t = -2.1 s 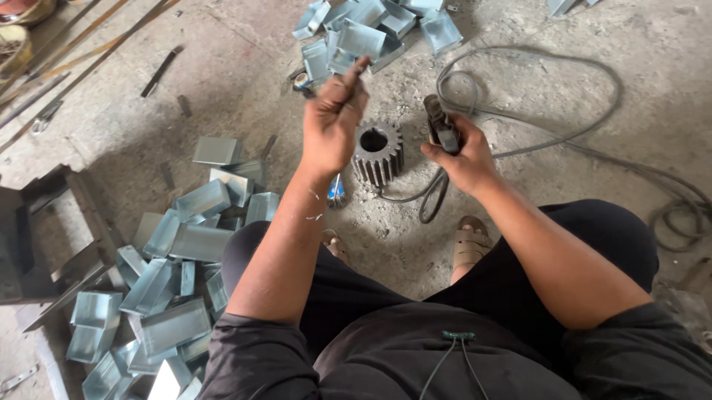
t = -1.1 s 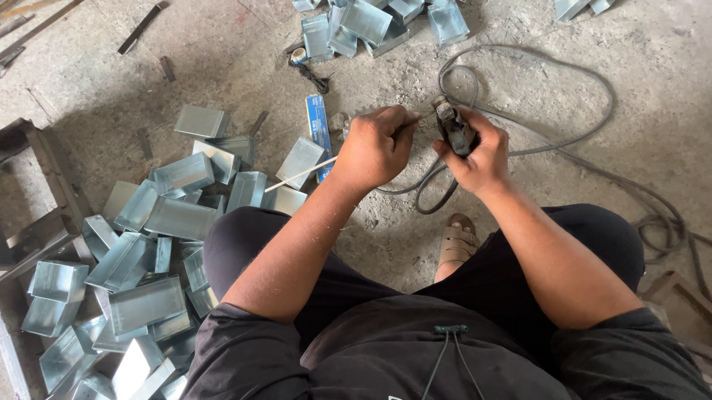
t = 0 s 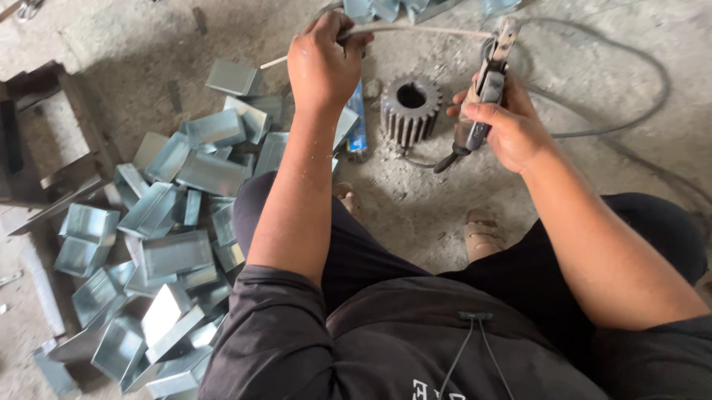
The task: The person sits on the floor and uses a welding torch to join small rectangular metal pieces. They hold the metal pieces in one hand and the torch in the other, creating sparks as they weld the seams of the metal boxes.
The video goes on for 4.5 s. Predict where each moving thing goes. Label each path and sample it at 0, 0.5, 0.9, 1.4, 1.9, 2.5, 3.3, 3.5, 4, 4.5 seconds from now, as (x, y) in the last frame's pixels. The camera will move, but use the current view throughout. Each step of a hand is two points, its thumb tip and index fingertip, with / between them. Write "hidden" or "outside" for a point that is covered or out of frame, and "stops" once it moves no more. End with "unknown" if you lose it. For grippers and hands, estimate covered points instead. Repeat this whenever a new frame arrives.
welding electrode holder with black handle and cable: (489, 89) (487, 91) (538, 79) (535, 88) (551, 79) (549, 79) (530, 98) (528, 105) (445, 163) (434, 169)
thin welding rod: (378, 29) (405, 35) (477, 26) (480, 44) (495, 31) (502, 30) (498, 69) (486, 83) (402, 140) (393, 148)
small rectangular galvanized metal box: (345, 124) (345, 124) (343, 114) (349, 115) (355, 107) (414, 84) (407, 97) (407, 95) stops
left hand: (365, 33)/(347, 31) (345, 34)/(324, 14) (345, 128)/(315, 111) (353, 145)/(330, 104) (359, 107)/(343, 105) (393, 79)/(401, 75) (382, 96)/(397, 81) (386, 100)/(397, 81) (384, 85)/(393, 79) (385, 89)/(390, 84)
right hand: (472, 111)/(478, 81) (458, 106)/(485, 81) (513, 89)/(538, 76) (511, 98)/(533, 86) (525, 89)/(549, 72) (520, 86)/(551, 86) (507, 108)/(529, 99) (509, 115)/(528, 110) (439, 180)/(432, 151) (430, 186)/(419, 159)

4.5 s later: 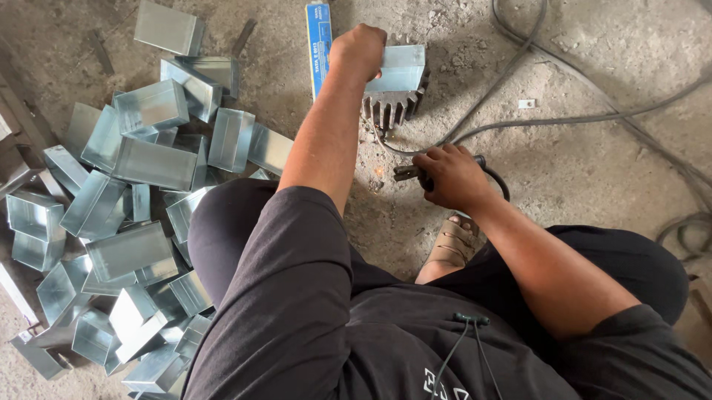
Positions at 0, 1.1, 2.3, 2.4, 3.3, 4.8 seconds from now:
welding electrode holder with black handle and cable: (434, 172) (568, 136) (572, 148) (571, 149) (570, 148) (607, 130)
thin welding rod: (384, 148) (503, 80) (508, 74) (508, 75) (512, 79) (562, 43)
left hand: (369, 63)/(376, 55) (368, 67)/(371, 47) (376, 18)/(375, 33) (375, 20)/(374, 35) (375, 47)/(368, 45) (366, 54)/(373, 52)
right hand: (429, 193)/(416, 160) (533, 148)/(573, 131) (537, 158)/(577, 145) (539, 160)/(576, 145) (542, 163)/(573, 148) (565, 142)/(615, 131)

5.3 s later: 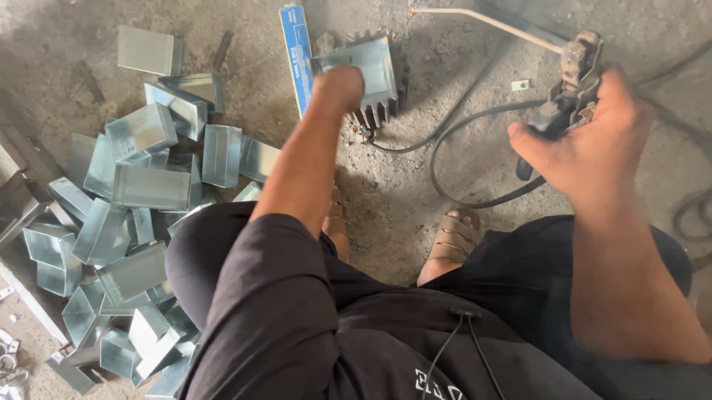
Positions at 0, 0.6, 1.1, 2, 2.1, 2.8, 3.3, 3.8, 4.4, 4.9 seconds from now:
welding electrode holder with black handle and cable: (565, 104) (538, 112) (528, 114) (533, 114) (533, 115) (549, 106) (556, 110) (545, 109) (537, 118) (539, 125)
thin welding rod: (489, 20) (472, 43) (460, 45) (476, 47) (471, 47) (488, 31) (488, 29) (482, 35) (467, 46) (464, 56)
small rectangular galvanized metal box: (358, 73) (366, 64) (370, 63) hidden hidden (371, 66) (356, 72) (359, 66) (365, 60) (366, 60)
left hand: (351, 92)/(354, 87) (333, 59)/(347, 48) (344, 55)/(353, 49) (340, 54)/(354, 45) (341, 54)/(351, 44) (340, 64)/(355, 45) (327, 72)/(289, 55) (344, 63)/(353, 36) (356, 68)/(360, 35) (340, 65)/(337, 48)
right hand: (522, 123)/(568, 100) (498, 130)/(540, 109) (496, 134)/(536, 108) (503, 138)/(537, 115) (501, 136)/(536, 114) (509, 122)/(547, 97) (514, 124)/(554, 103) (506, 126)/(543, 101) (502, 136)/(538, 114) (501, 143)/(543, 121)

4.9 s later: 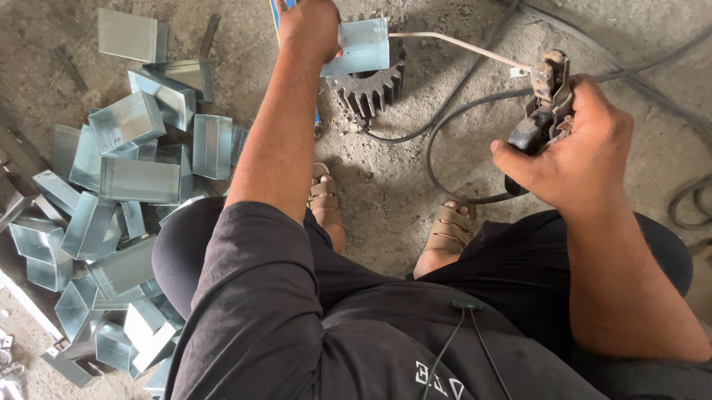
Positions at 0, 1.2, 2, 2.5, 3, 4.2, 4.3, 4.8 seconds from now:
welding electrode holder with black handle and cable: (542, 117) (541, 112) (558, 104) (540, 105) (532, 111) (566, 92) (572, 87) (574, 79)
thin welding rod: (462, 43) (479, 42) (478, 25) (469, 28) (463, 37) (526, 11) (528, 9) outside
small rectangular galvanized metal box: (358, 48) hidden (344, 25) (357, 32) (362, 50) stops
left hand: (332, 54)/(328, 35) (327, 41)/(329, 26) (351, 67)/(337, 66) (342, 45)/(341, 5) (329, 44)/(348, 32) (333, 41)/(346, 23) (331, 46)/(343, 25) (334, 48)/(346, 31)
right hand: (501, 136)/(546, 112) (508, 136)/(542, 111) (508, 130)/(549, 93) (500, 127)/(540, 102) (496, 129)/(538, 103) (521, 108)/(563, 87) (526, 108)/(572, 84) (524, 93)/(574, 75)

